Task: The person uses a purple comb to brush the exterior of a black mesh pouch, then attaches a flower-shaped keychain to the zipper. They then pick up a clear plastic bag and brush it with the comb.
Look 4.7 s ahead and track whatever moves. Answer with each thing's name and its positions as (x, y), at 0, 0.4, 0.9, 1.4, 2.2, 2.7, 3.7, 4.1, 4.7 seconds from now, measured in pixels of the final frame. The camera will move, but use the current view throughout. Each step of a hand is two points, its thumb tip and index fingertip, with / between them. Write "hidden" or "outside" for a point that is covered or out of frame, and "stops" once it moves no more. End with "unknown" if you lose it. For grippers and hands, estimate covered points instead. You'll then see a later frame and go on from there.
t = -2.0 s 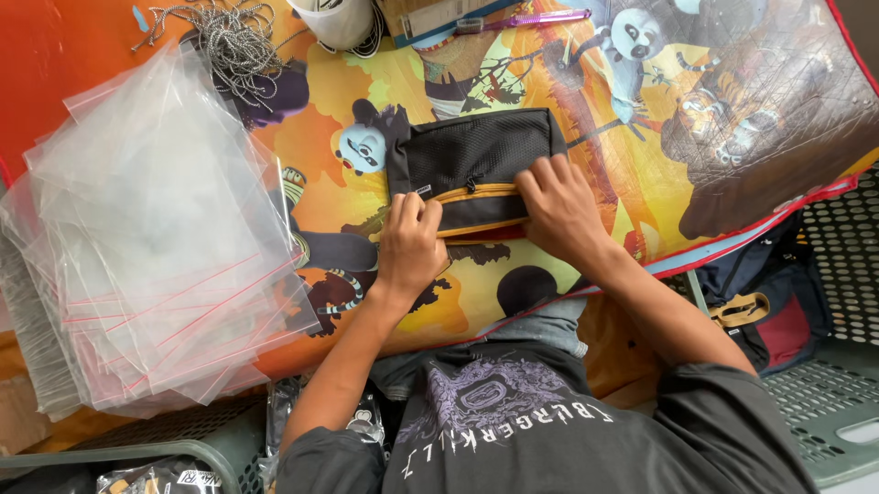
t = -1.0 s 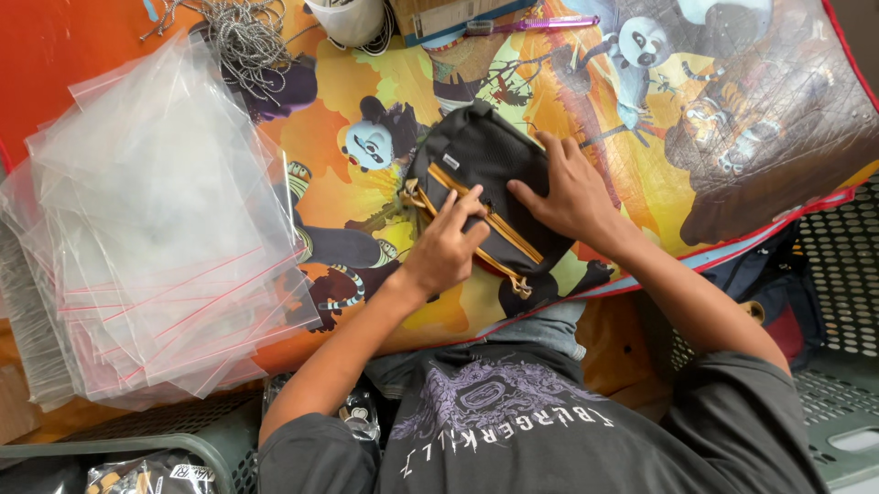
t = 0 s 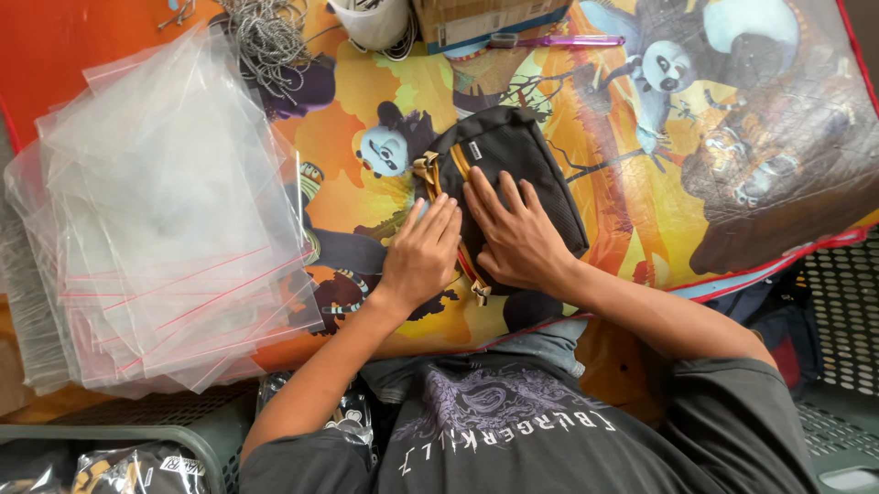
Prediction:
black pouch with yellow zippers: (504, 198) (499, 201) (495, 202) (490, 201) (497, 213) (493, 208) (489, 207) stops
purple toothbrush-like comb: (558, 41) (558, 41) (560, 70) (485, 159) (522, 286) (576, 285) (584, 220) (563, 152) (502, 137)
left hand: (461, 236)/(463, 211) (452, 223)/(453, 191) (449, 223)/(452, 202) (437, 228)/(431, 211) (436, 227)/(442, 215) (492, 268)/(507, 228) (487, 265)/(503, 226) (497, 256)/(502, 223) (495, 256)/(501, 226)
right hand: (491, 254)/(468, 185) (490, 179)/(482, 163) (551, 71)/(563, 78) (505, 168)/(494, 166) (539, 285)/(537, 286) (595, 295)/(590, 288) (600, 233)/(591, 225) (582, 167)/(563, 154) (518, 142)/(508, 142)

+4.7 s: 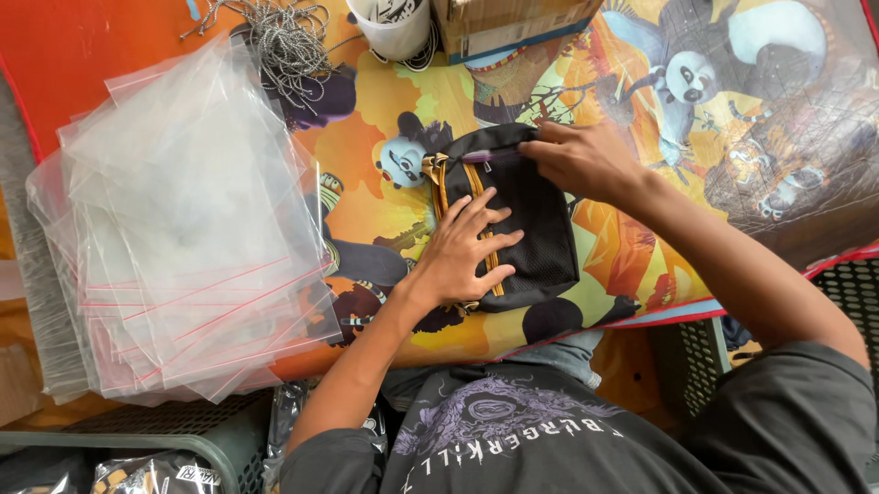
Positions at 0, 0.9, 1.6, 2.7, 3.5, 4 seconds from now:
purple toothbrush-like comb: (523, 150) (603, 227) (598, 245) (548, 279) (511, 146) (553, 140)
left hand: (515, 269)/(521, 238) (515, 266)/(520, 235) (516, 269)/(521, 238) (482, 259)/(492, 210) (492, 275)/(510, 232) (492, 276)/(509, 235)
right hand: (540, 155)/(528, 155) (623, 238)/(621, 235) (613, 252)/(613, 254) (560, 283)/(562, 283) (521, 161)/(522, 155) (564, 149)/(562, 154)

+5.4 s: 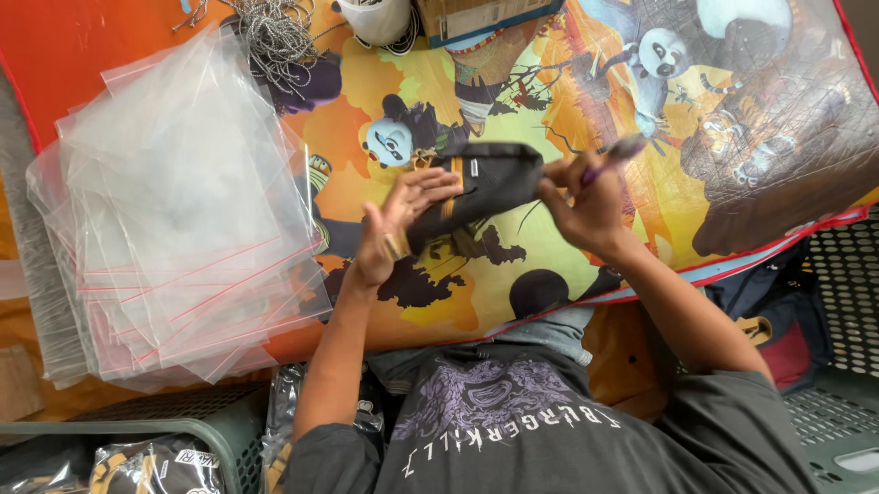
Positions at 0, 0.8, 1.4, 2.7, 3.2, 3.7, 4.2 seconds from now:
black pouch with yellow zippers: (471, 188) (475, 185) (482, 175) stops
purple toothbrush-like comb: (599, 167) (525, 154) (551, 155) (558, 247) (559, 287) (538, 205) (540, 116)
left hand: (365, 209)/(441, 173) (463, 175)/(452, 145) (487, 198)/(486, 155) (483, 200)/(488, 156) (487, 202)/(489, 156) stops
right hand: (540, 183)/(572, 192) (516, 188)/(541, 175) (568, 163)/(568, 162) (578, 247)/(580, 250) (562, 310)/(564, 302) (541, 219)/(544, 217) (556, 139)/(549, 130)

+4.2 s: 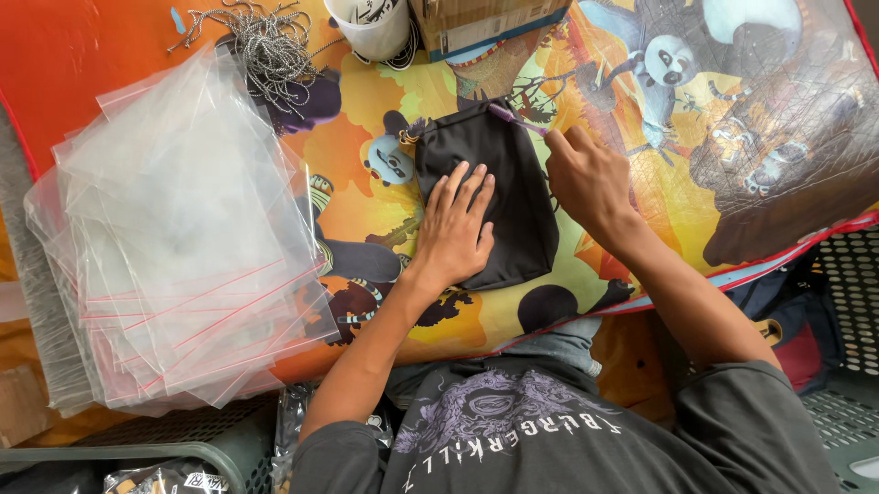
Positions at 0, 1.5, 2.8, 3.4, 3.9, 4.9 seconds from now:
black pouch with yellow zippers: (489, 195) (489, 201) (487, 201) (489, 200) (492, 204) (489, 214)
purple toothbrush-like comb: (543, 132) (535, 130) (568, 121) (597, 295) (549, 199) (511, 224)
left hand: (490, 226)/(493, 178) (491, 228)/(498, 183) (491, 231)/(498, 182) (492, 228)/(497, 183) (454, 213)/(464, 181) (460, 249)/(439, 177)
right hand: (559, 154)/(551, 146) (556, 126)/(541, 137) (560, 125)/(557, 122) (620, 295)/(611, 296) (569, 208)/(560, 211) (532, 230)/(523, 224)

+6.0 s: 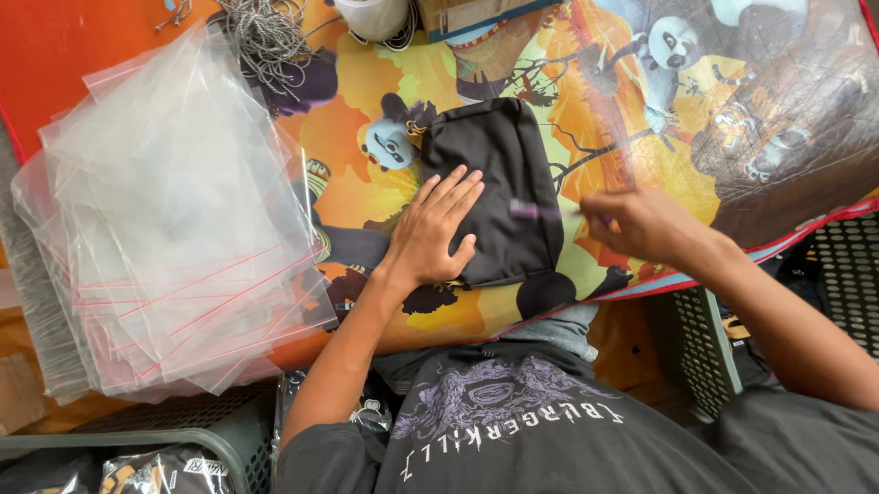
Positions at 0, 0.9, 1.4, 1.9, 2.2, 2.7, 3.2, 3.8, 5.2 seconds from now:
black pouch with yellow zippers: (490, 193) (488, 197) (483, 200) (483, 195) (484, 192) (476, 173) (453, 207) (456, 202) (454, 191)
purple toothbrush-like comb: (570, 213) (523, 275) (516, 209) (476, 103) (435, 184) (482, 138) (512, 135) (546, 132) hidden
left hand: (471, 240)/(485, 185) (448, 207)/(475, 168) (449, 239)/(429, 163) (466, 240)/(426, 179) (417, 238)/(377, 206) (375, 256)/(372, 237) (462, 237)/(455, 199) (496, 236)/(498, 191) (516, 261)/(524, 248)
right hand: (596, 222)/(580, 218) (548, 283)/(538, 275) (542, 210)/(540, 216) (499, 110)/(494, 109) (427, 227)/(461, 195) (482, 189)/(494, 155) (500, 187)/(520, 166) (552, 144)/(556, 142) (522, 264)/(531, 239)

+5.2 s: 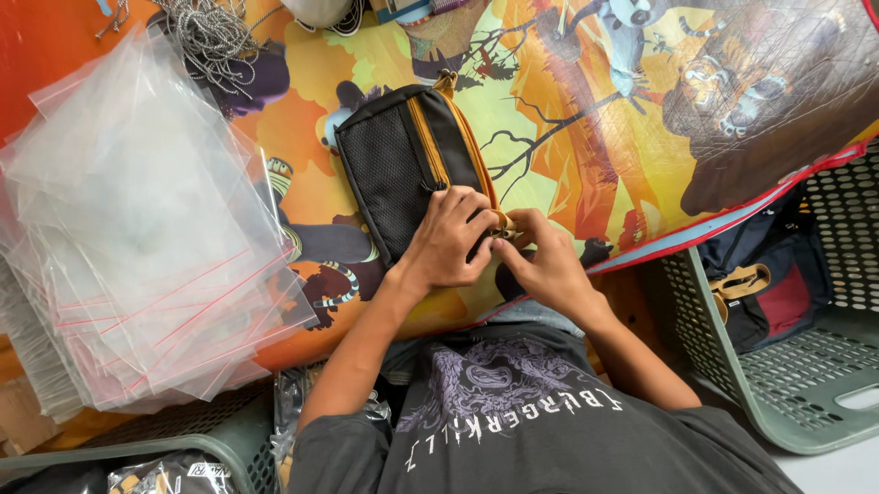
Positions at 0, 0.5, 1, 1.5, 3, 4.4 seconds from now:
black pouch with yellow zippers: (419, 176) (415, 179) (412, 177) (414, 181) (418, 181) (404, 199)
left hand: (488, 241)/(496, 228) (487, 238)/(498, 231) (491, 235)/(494, 228) (497, 233)/(487, 229) (502, 246)/(497, 240) (383, 175)/(388, 174)
right hand: (495, 244)/(504, 218) (493, 234)/(513, 205) (501, 233)/(500, 226) (507, 227)/(505, 201) (514, 202)/(522, 198) (441, 164)/(449, 152)

